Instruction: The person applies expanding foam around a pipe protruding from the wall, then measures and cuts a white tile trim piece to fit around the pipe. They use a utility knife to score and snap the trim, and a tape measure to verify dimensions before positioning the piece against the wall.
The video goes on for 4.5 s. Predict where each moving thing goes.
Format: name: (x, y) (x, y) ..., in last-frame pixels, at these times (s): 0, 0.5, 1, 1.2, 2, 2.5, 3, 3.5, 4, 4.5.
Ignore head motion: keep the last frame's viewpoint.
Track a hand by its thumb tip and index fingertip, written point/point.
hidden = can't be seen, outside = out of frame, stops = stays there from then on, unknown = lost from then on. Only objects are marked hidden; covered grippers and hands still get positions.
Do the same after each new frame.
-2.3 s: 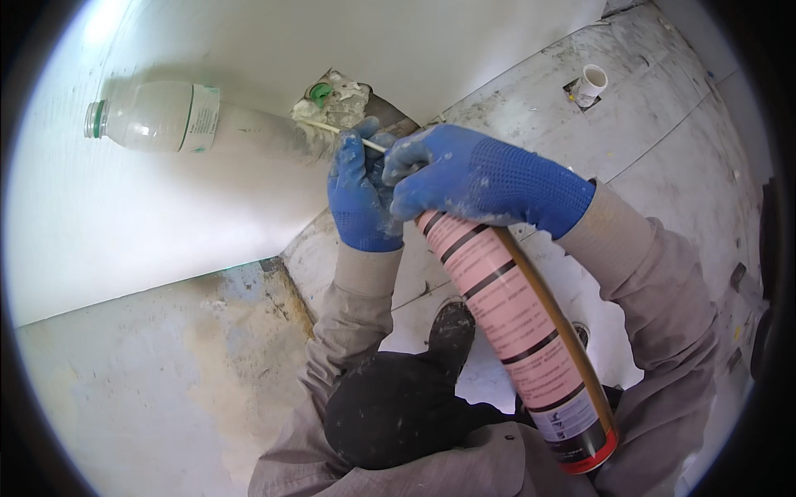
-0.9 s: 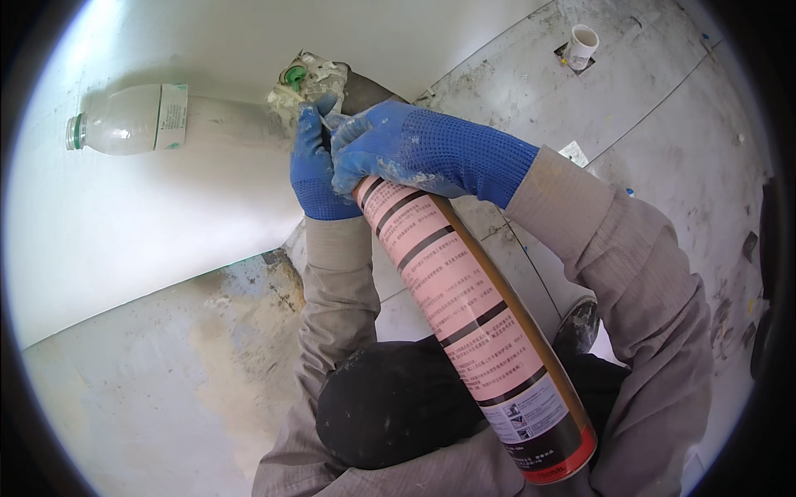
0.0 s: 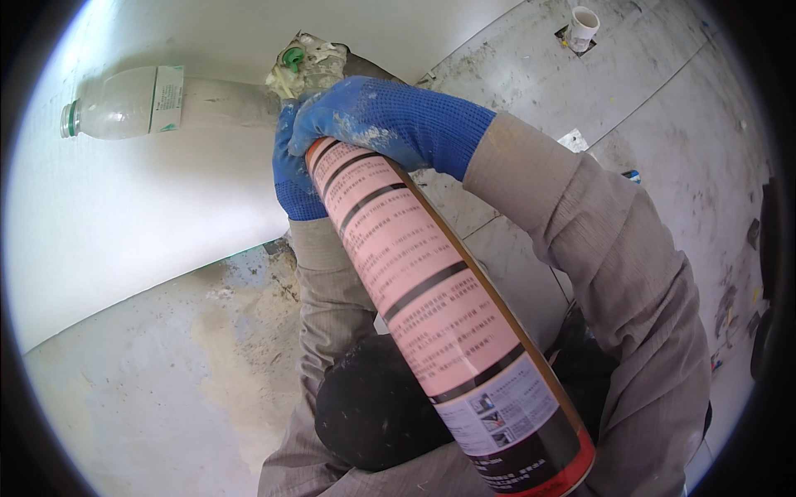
expanding foam can with straw nozzle: (429, 288) (421, 290) (489, 282) (502, 284) (541, 285) (663, 247) (668, 281) (660, 268) stops
blue and black utility knife: (631, 176) (631, 176) (631, 176) (631, 176) (631, 176) (631, 176) (631, 176) (631, 176) (627, 172) (688, 374)
left hand: (298, 120)/(304, 97) (284, 124)/(297, 104) (307, 109)/(326, 81) (352, 92)/(358, 72) (396, 102)/(412, 89) (439, 234)/(434, 216) (404, 239)/(403, 225) (559, 197)/(570, 182) (566, 452)/(615, 418) (484, 466)/(499, 453)
right hand: (314, 166)/(288, 161) (309, 161)/(288, 158) (345, 155)/(322, 155) (372, 161)/(340, 139) (428, 162)/(409, 155) (635, 151)/(636, 128) (686, 207)/(696, 189) (661, 132)/(657, 120) (595, 188)/(588, 168) (607, 371)/(616, 337)

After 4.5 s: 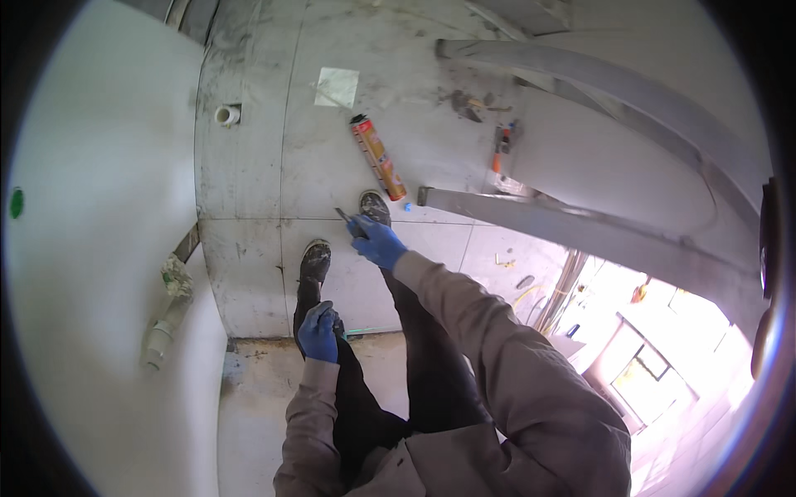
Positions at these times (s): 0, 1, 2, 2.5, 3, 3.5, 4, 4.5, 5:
blue and black utility knife: (353, 226) (450, 409) (570, 367) (594, 358) (608, 346) (622, 359) (602, 361) (562, 353) (543, 344)
left hand: (328, 311)/(330, 304) (460, 283)/(452, 289) (641, 244)/(639, 242) (632, 267)/(631, 262) (634, 273)/(633, 270) (635, 300)/(635, 297) (611, 340)/(609, 337) (603, 339)/(601, 338) (598, 345)/(597, 345)
right hand: (358, 240)/(354, 224) (426, 396)/(427, 398) (555, 357)/(557, 357) (583, 346)/(585, 345) (598, 339)/(598, 339) (613, 352)/(612, 352) (595, 353)/(595, 352) (559, 345)/(558, 344) (543, 334)/(537, 336)

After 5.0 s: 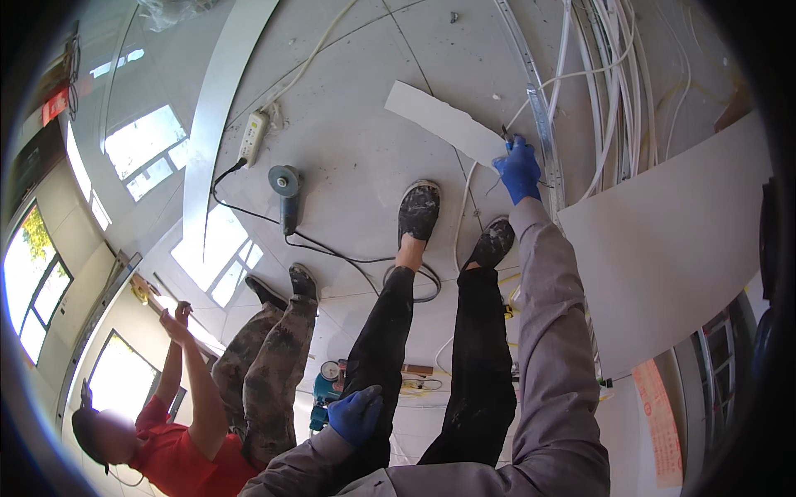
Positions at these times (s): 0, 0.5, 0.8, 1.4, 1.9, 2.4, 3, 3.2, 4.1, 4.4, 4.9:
blue and black utility knife: (510, 147) (481, 357) (476, 496) (490, 491) (568, 484) (621, 470) (675, 445) (703, 427) hidden hidden (751, 305)
white rectangular trim piece: (446, 123) (401, 270) (457, 449) hidden outside outside (713, 422) (722, 409) hidden hidden hidden
left hand: (380, 400)/(379, 388) (401, 360)/(395, 313) (451, 472)/(463, 439) unknown
right hand: (500, 160)/(517, 142) (473, 349)/(480, 348) outside/(476, 494) (489, 488)/(495, 481) (537, 453)/(538, 452) (625, 470)/(628, 467) (675, 445)/(677, 442) (703, 428)/(704, 425) unknown

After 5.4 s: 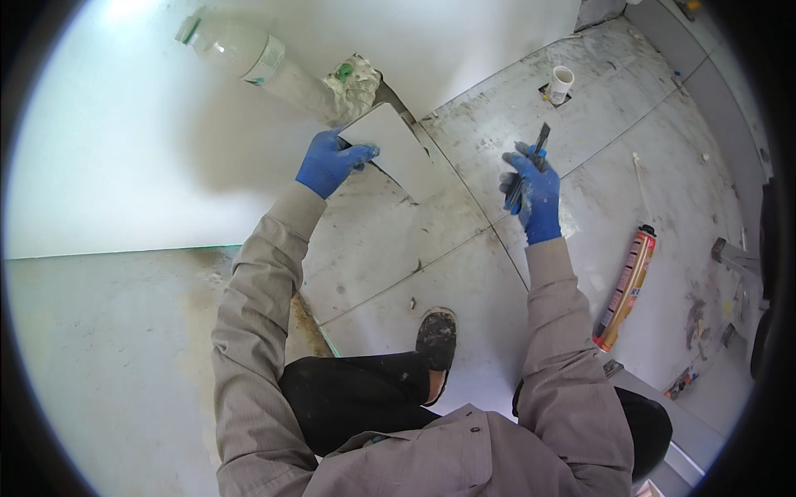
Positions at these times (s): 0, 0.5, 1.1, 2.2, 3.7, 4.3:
blue and black utility knife: (529, 168) (527, 220) (523, 201) (514, 219) (505, 225) (502, 226)
white rectangular trim piece: (392, 149) (420, 160) (406, 167) (399, 193) (404, 171) (411, 194)
left hand: (373, 149)/(370, 144) (345, 149)/(353, 143) (310, 169)/(321, 162) (315, 183)/(325, 177) (387, 190)/(388, 172) (371, 172)/(372, 162)
right hand: (517, 157)/(519, 150) (519, 215)/(521, 215) (515, 204)/(517, 199) (500, 216)/(486, 189) (499, 208)/(495, 196) (496, 210)/(492, 198)

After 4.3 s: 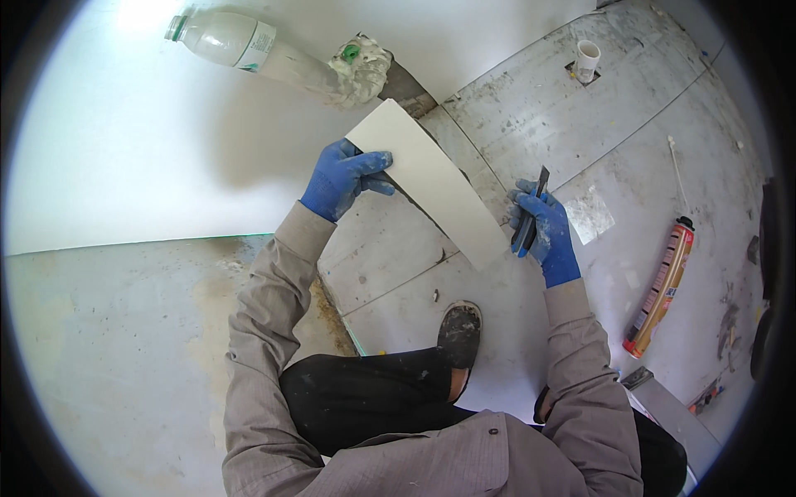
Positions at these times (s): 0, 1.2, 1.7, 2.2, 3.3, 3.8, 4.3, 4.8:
blue and black utility knife: (531, 215) (537, 231) (528, 225) (521, 227) (526, 229) (528, 224) (593, 187) (542, 270)
white rectangular trim piece: (429, 178) (390, 124) (384, 133) (396, 113) (409, 104) (487, 204) (536, 207) (536, 207)
left hand: (385, 154)/(388, 145) (370, 112)/(369, 108) (374, 107)/(372, 103) (373, 111)/(369, 107) (409, 114)/(407, 110) (480, 165)/(481, 170) (353, 326)/(355, 324) (380, 442)/(383, 442)
right hand: (524, 197)/(521, 184) (534, 213)/(530, 205) (520, 205)/(517, 196) (514, 210)/(511, 202) (520, 210)/(518, 202) (521, 209)/(515, 208) (584, 199)/(593, 194) (543, 282)/(542, 277)

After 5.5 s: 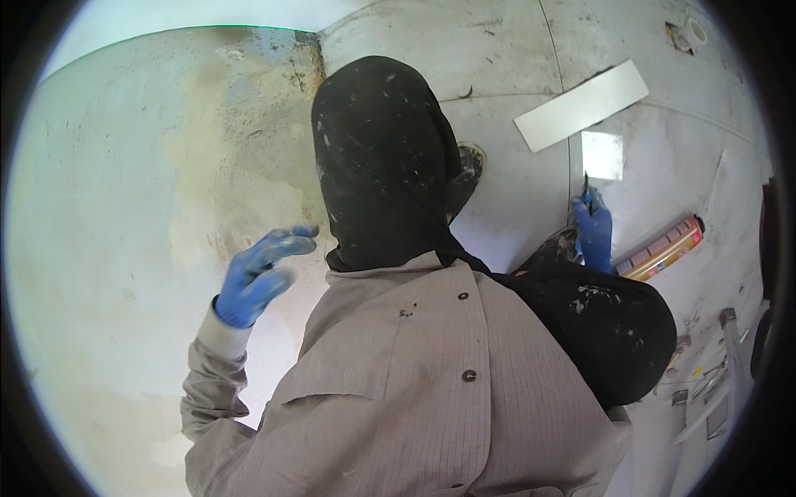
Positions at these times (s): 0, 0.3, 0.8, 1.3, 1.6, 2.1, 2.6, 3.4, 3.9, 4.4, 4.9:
blue and black utility knife: (586, 203) (555, 192) (594, 280) (620, 457) outside (302, 458) (281, 424) (333, 455) (361, 449) (365, 490) outside
left hand: (288, 290)/(308, 272) (402, 334)/(437, 288) (514, 161)/(590, 144) (506, 165)/(510, 156) (482, 275)/(481, 245) outside (396, 72)/(414, 24) (434, 235)/(492, 180) (442, 441)/(455, 422) (439, 492)/(443, 485) outside
right hand: (579, 203)/(580, 191) (547, 210)/(553, 197) (565, 277)/(572, 273) (614, 454)/(639, 443) outside (291, 458)/(305, 449) (282, 417)/(283, 424) (329, 454)/(330, 448) (349, 450)/(350, 439) (374, 496)/(375, 492) outside

